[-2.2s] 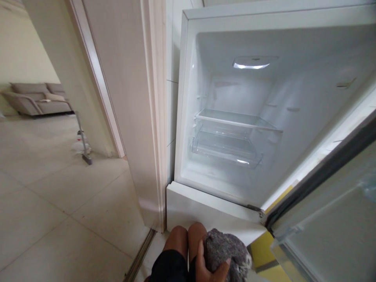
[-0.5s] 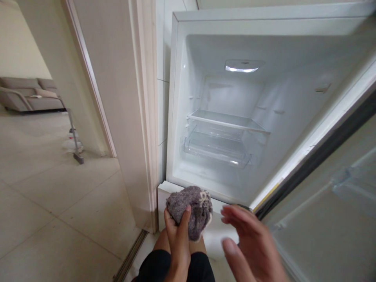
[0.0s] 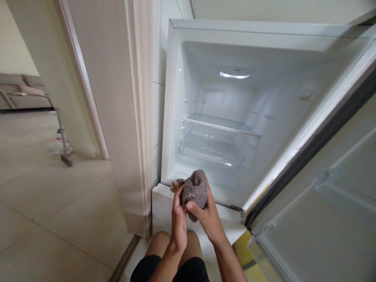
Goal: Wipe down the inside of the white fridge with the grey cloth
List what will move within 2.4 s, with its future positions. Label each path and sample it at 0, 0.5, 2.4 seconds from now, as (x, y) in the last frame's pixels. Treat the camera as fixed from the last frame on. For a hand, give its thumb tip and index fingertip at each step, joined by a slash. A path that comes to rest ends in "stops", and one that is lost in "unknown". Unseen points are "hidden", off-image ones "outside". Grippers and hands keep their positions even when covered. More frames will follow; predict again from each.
grey patterned cloth: (194, 191) (216, 184) (182, 163)
left hand: (175, 205)/(184, 185) (174, 185)/(174, 182) (181, 194)/(185, 184)
right hand: (186, 203)/(200, 175) (215, 183)/(226, 178) (178, 165)/(182, 161)

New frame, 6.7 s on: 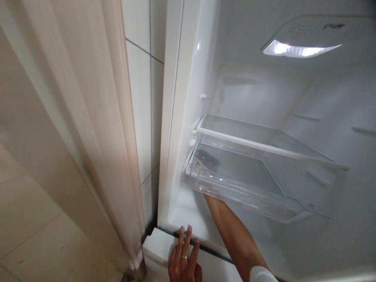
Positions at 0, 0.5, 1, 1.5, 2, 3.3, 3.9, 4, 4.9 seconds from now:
grey patterned cloth: hidden hidden hidden (197, 183) (241, 223) hidden hidden outside outside
left hand: (189, 259)/(199, 240) (190, 258)/(198, 241) (189, 259)/(199, 242) (191, 260)/(199, 241) (192, 256)/(199, 240) outside unknown

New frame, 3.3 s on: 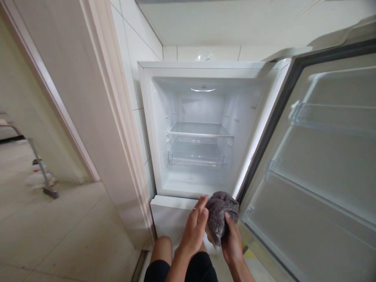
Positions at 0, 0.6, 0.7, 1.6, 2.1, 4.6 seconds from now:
grey patterned cloth: hidden (202, 193) (195, 190) (193, 183) (172, 162) hidden
left hand: (203, 207)/(204, 196) (207, 200)/(191, 182) (196, 191)/(183, 180) (185, 184)/(182, 177) (176, 157)/(163, 157) unknown

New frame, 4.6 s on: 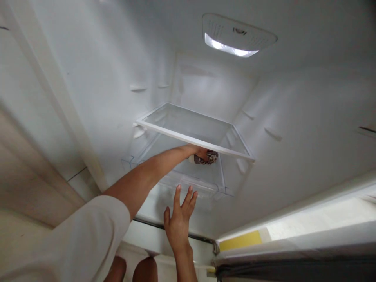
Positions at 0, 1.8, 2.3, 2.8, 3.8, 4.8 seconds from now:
grey patterned cloth: hidden (203, 176) (184, 160) (164, 144) (165, 125) (193, 128)

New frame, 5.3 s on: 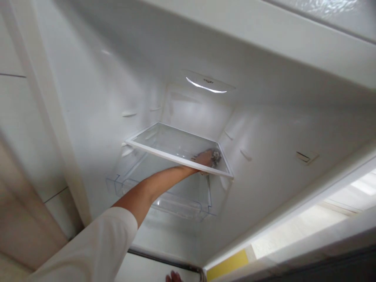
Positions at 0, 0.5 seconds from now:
grey patterned cloth: (192, 159) (206, 179)

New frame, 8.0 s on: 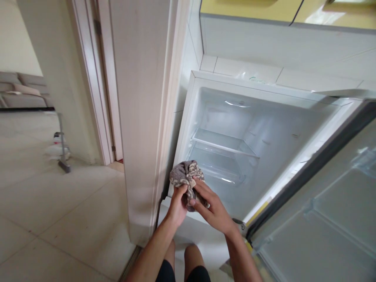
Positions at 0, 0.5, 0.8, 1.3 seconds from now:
grey patterned cloth: (188, 182) (180, 184) (169, 180) (186, 178)
left hand: (187, 185)/(187, 178) (182, 183)/(180, 180) (175, 176)/(166, 175) (182, 199)/(173, 177)
right hand: (192, 203)/(188, 184) (192, 212)/(188, 196) (189, 223)/(179, 206) (189, 214)/(198, 184)

